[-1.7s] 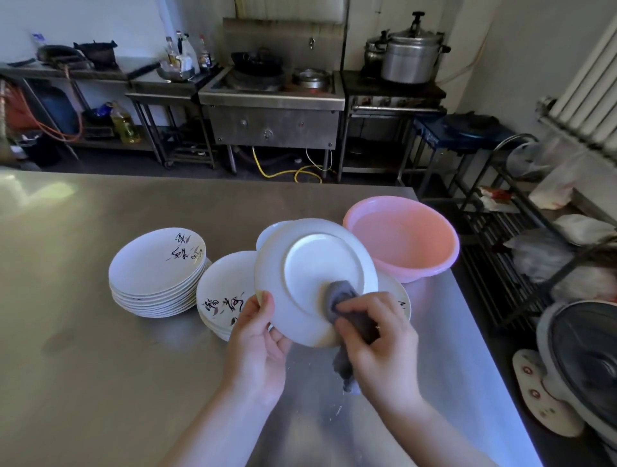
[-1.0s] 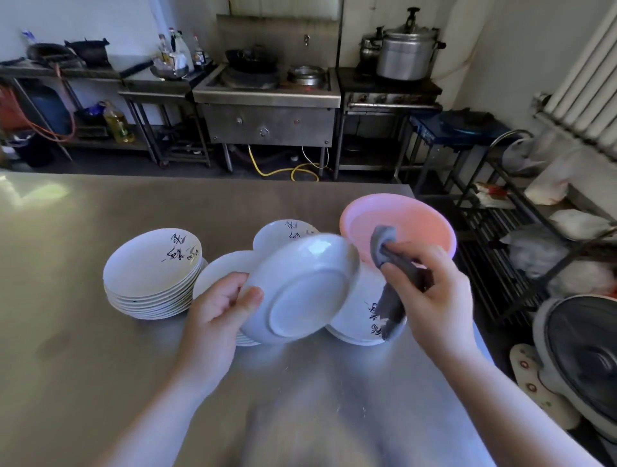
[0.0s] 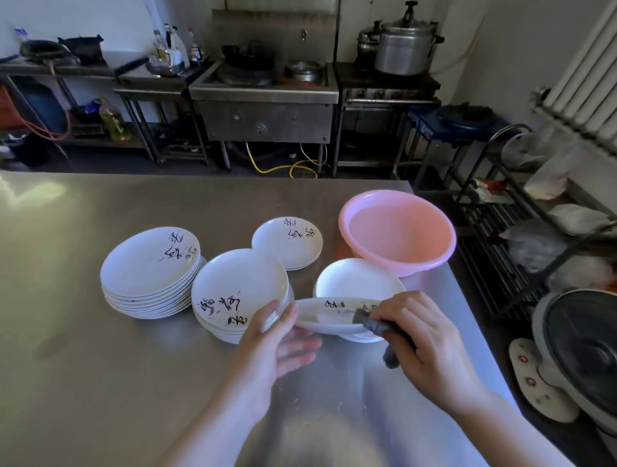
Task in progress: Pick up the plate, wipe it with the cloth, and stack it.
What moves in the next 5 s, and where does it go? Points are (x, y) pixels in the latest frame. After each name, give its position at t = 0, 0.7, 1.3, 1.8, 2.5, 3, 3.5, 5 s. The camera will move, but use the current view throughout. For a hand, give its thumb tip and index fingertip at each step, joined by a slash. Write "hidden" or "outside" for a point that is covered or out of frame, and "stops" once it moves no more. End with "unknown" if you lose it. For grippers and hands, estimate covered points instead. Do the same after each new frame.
gray cloth: (384, 332) (450, 336) (409, 312) (346, 246) (331, 246) (347, 243) (368, 323) (281, 421)
white plate with calligraphy: (335, 315) (354, 303) (357, 297) stops
white plate with calligraphy: (287, 242) (287, 242) (287, 242) (287, 242) (292, 243) (293, 218) (311, 336) (312, 401)
left hand: (299, 308)/(286, 296) (336, 323)/(315, 285) (350, 320)/(329, 287) (263, 232)/(264, 226) (254, 243)/(255, 235) (261, 216)/(265, 203) (265, 349)/(271, 314) (301, 466)/(256, 363)
right hand: (384, 319)/(375, 319) (440, 323)/(445, 316) (398, 299)/(403, 286) (341, 245)/(338, 233) (327, 244)/(324, 233) (345, 241)/(342, 226) (368, 313)/(363, 294) (298, 447)/(296, 447)

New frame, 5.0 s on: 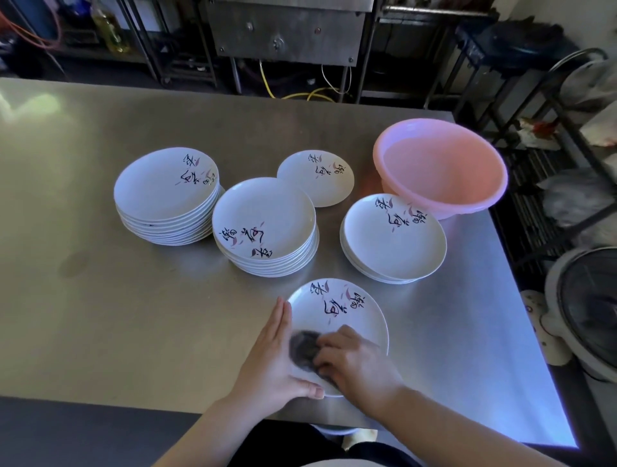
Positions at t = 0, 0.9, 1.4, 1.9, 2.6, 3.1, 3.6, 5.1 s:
gray cloth: (306, 350) (313, 292) (338, 294) (348, 306) (355, 321) (331, 354) (385, 277) (391, 232)
white plate with calligraphy: (335, 334) (332, 331) (339, 330) (334, 323) (332, 321) (329, 319) (329, 287) (346, 252)
left hand: (326, 390)/(281, 296) (312, 378)/(312, 310) (321, 383)/(331, 318) (324, 382)/(335, 314) (322, 372)/(321, 301) (334, 372)/(316, 308) (304, 282)/(314, 267) (300, 262)/(304, 239)
right hand: (323, 374)/(320, 373) (336, 312)/(317, 296) (363, 312)/(342, 300) (375, 320)/(352, 311) (373, 333)/(367, 332) (340, 369)/(333, 359) (366, 279)/(365, 281) (401, 245)/(389, 232)

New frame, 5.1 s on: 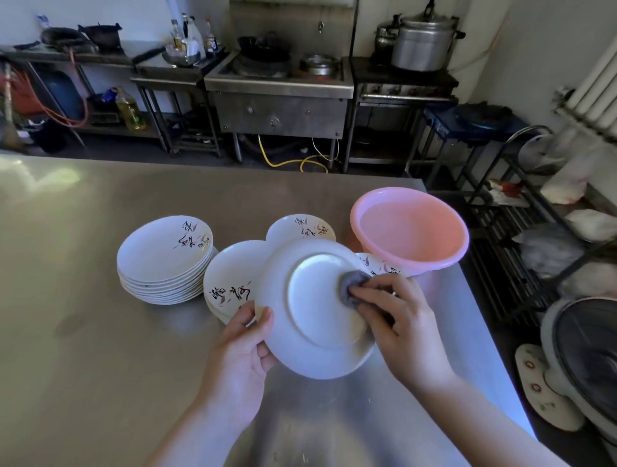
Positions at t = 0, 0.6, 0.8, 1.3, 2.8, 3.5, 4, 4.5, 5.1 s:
gray cloth: (355, 290) (314, 291) (369, 292) (310, 302) (375, 302) (382, 315) (428, 330) (455, 342) (428, 332)
white plate with calligraphy: (316, 308) (315, 341) (320, 326) (302, 260) (313, 321) (328, 298) (339, 284) (368, 302) (375, 294)
left hand: (273, 318)/(278, 298) (302, 331)/(303, 330) (291, 335)/(296, 322) (269, 284)/(273, 271) (297, 309)/(297, 312) (306, 302)/(282, 274) (314, 318)/(288, 265) (358, 329)/(329, 286) (362, 327)/(349, 281)
right hand: (364, 301)/(352, 289) (319, 302)/(308, 284) (358, 270)/(351, 256) (308, 313)/(305, 303) (342, 302)/(333, 284) (384, 306)/(376, 308) (424, 309)/(428, 286) (453, 325)/(459, 302) (425, 318)/(431, 296)

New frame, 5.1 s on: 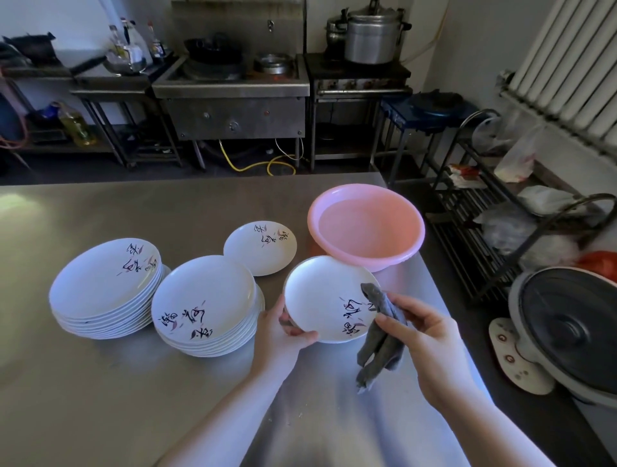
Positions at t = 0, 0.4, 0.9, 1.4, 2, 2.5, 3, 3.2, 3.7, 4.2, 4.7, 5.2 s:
gray cloth: (382, 335) (325, 277) (293, 237) (295, 244) (322, 287) (341, 398) (322, 407) (288, 394) (301, 405) (273, 366) (291, 364) (299, 379)
white plate with calligraphy: (260, 247) (260, 247) (261, 248) (264, 246) (248, 267) (277, 428) (286, 423) (286, 422) (289, 419) (285, 416) (290, 407) (282, 400)
left hand: (321, 336)/(304, 289) (275, 273)/(270, 252) (238, 244)/(236, 232) (227, 235)/(233, 232) (189, 261)/(194, 255) (218, 426)/(218, 419) (252, 444)/(228, 394) outside/(236, 387) outside/(237, 385) outside/(270, 391) outside/(276, 407) (276, 464)/(279, 377)
right hand: (378, 320)/(381, 298) (320, 276)/(316, 251) (290, 245)/(279, 227) (293, 250)/(281, 231) (317, 287)/(307, 264) (336, 395)/(327, 371) (316, 416)/(314, 397) (296, 414)/(289, 405) (320, 426)/(302, 426) (294, 381)/(275, 379) (312, 375)/(294, 378) (323, 385)/(303, 391)

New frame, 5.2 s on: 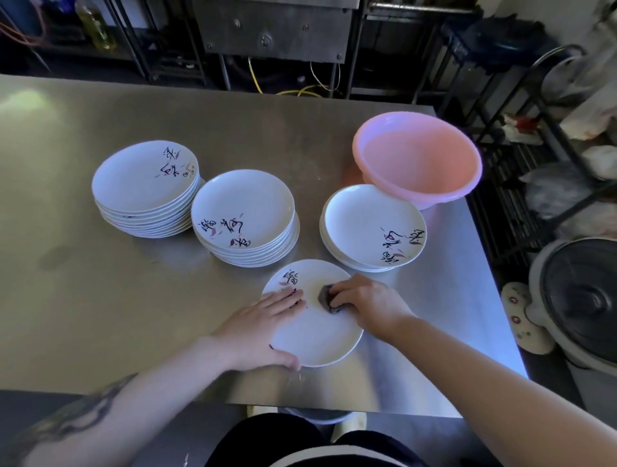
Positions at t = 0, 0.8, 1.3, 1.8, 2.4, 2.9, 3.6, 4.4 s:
gray cloth: (329, 299) (325, 334) (374, 278) (403, 278) (393, 207) (355, 209) (364, 216) (395, 211)
white plate with calligraphy: (312, 313) (317, 308) (317, 282) (321, 236) (321, 232) (325, 222) (337, 256) (324, 179)
left hand: (305, 363)/(311, 293) (298, 351)/(294, 313) (288, 269)/(295, 264) (279, 261)/(280, 252) (267, 242)/(277, 227) (271, 226)/(282, 218) (311, 251)/(320, 252) (269, 206)/(274, 195)
right hand: (352, 307)/(332, 309) (327, 365)/(327, 349) (341, 276)/(343, 276) (380, 217)/(367, 226) (382, 205)/(380, 199) (364, 227)/(351, 218) (362, 183)/(347, 170) (385, 206)/(387, 185)

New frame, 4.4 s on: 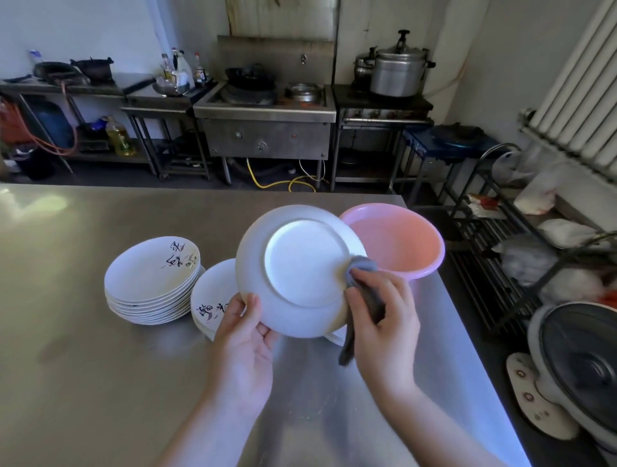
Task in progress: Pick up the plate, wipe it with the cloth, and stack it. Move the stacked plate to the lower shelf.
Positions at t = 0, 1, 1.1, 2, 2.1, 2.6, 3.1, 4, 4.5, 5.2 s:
gray cloth: (361, 294) (298, 269) (327, 270) (384, 317) (385, 325) (426, 351) (439, 360) (422, 381) (394, 380) (394, 380)
white plate with calligraphy: (302, 271) (324, 332) (320, 333) (336, 299) (337, 308) (349, 310) (355, 307) (356, 302) stops
left hand: (259, 295)/(263, 285) (304, 310)/(311, 318) (299, 317)/(311, 316) (281, 304)/(289, 301) (291, 308)/(293, 304) (316, 328)/(306, 301) (328, 323)/(317, 298) (322, 311)/(310, 292) (312, 316)/(302, 304) (138, 336)/(138, 323)
right hand: (353, 289)/(352, 273) (302, 287)/(291, 283) (326, 271)/(313, 267) (380, 307)/(376, 306) (382, 317)/(376, 316) (412, 336)/(408, 325) (426, 344)/(423, 333) (416, 392)/(407, 370) (390, 388)/(376, 365) (192, 351)/(180, 336)

